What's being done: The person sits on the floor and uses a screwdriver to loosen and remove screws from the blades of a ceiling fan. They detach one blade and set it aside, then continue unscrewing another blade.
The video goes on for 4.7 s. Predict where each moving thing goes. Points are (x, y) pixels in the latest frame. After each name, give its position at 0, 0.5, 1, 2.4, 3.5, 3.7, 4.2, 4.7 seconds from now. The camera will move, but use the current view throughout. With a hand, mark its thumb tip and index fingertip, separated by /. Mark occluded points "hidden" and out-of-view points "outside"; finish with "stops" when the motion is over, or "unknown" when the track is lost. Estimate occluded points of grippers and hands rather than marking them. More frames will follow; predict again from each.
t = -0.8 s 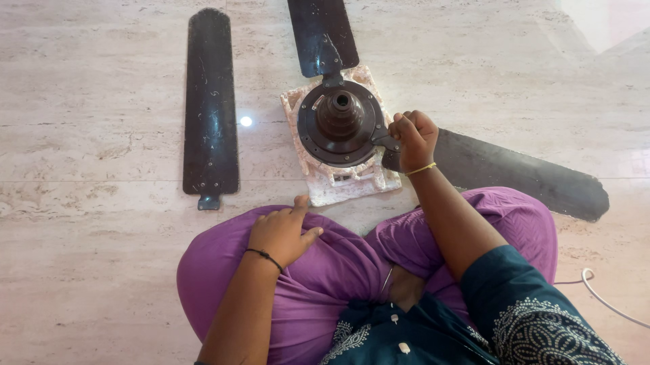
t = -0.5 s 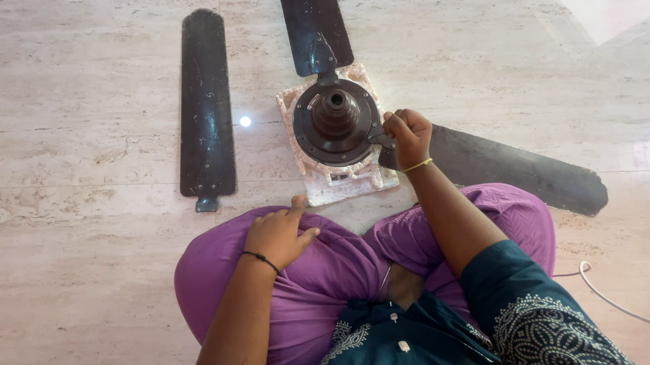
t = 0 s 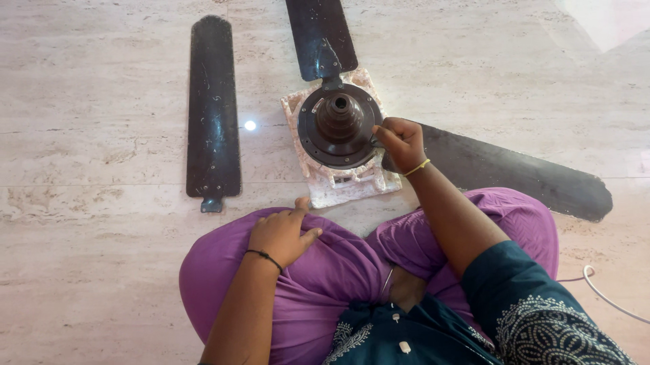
black-handled screwdriver: (377, 136) (390, 125) (387, 133) (378, 143) (383, 128) (381, 126) (384, 128) (385, 132)
right hand: (377, 130)/(395, 145) (382, 122)/(390, 125) (391, 129)/(390, 123) (387, 139)/(389, 139) (374, 130)/(376, 101) (382, 125)/(377, 108) (393, 118)/(387, 99) (382, 134)/(380, 118)

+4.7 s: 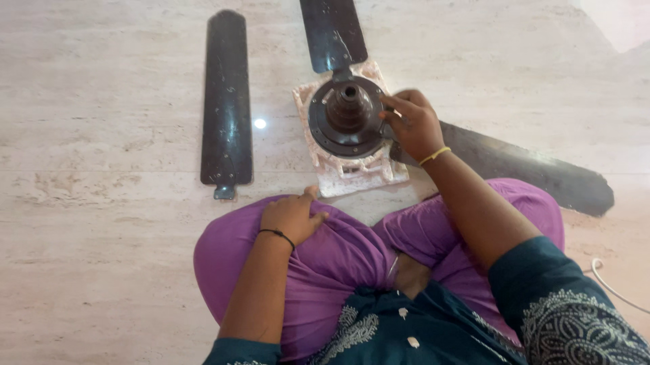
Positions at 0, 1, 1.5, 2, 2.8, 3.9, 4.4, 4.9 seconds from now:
black-handled screwdriver: (389, 115) (384, 125) (382, 118) (379, 126) (412, 136) (382, 130) (389, 130) (394, 126)
left hand: (326, 217)/(313, 191) (367, 175)/(357, 162) (370, 189)/(361, 181) (369, 190)/(361, 181) (370, 193)/(361, 185) stops
right hand: (386, 117)/(384, 101) (382, 129)/(388, 109) (384, 115)/(383, 102) (383, 121)/(371, 103) (413, 128)/(420, 125) (380, 138)/(384, 127) (385, 137)/(388, 131) (386, 134)/(390, 134)

